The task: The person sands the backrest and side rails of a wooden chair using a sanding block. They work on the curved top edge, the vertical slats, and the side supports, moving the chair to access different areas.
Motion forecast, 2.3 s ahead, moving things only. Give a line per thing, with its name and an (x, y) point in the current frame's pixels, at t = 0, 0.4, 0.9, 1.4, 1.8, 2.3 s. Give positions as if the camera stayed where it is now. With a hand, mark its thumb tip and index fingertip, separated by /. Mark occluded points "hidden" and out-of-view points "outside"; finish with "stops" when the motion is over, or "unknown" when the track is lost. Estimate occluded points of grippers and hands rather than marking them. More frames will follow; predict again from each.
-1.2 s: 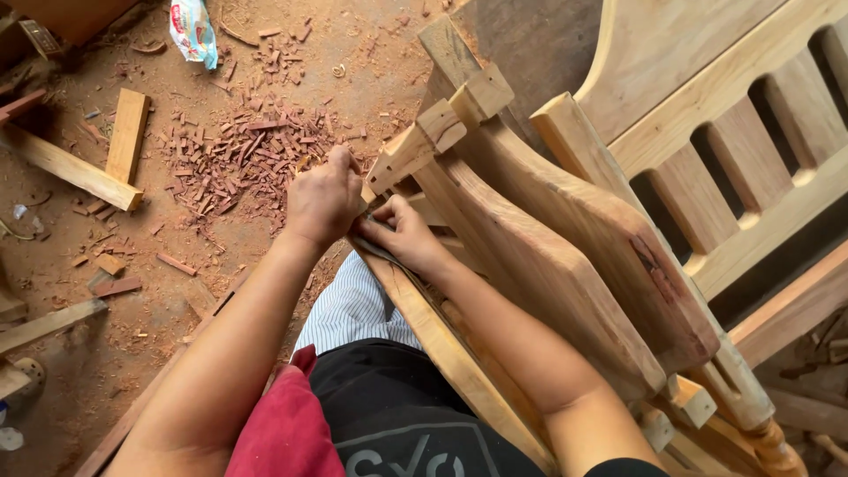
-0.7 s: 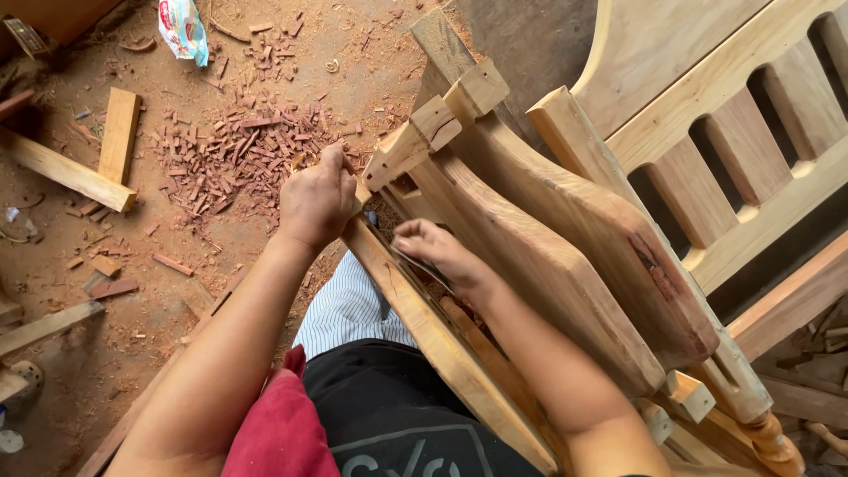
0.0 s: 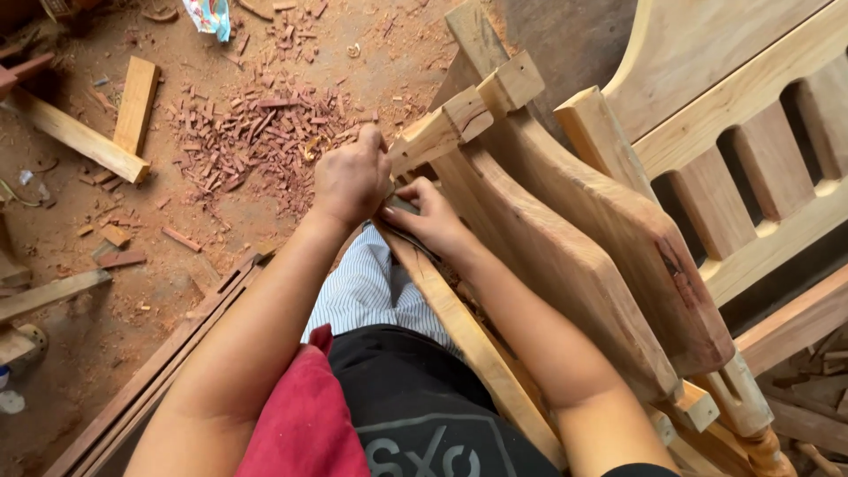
folded dark sandpaper: (403, 212) (404, 212) (418, 231) (453, 254) (422, 219) (430, 233)
wooden chair side frame with slats: (466, 329) (469, 335) (468, 326) (479, 330) stops
right hand: (387, 216)/(395, 201) (389, 207)/(396, 196) (394, 218)/(402, 205) (430, 228)/(428, 220) (407, 225)/(420, 206) (408, 219)/(419, 208)

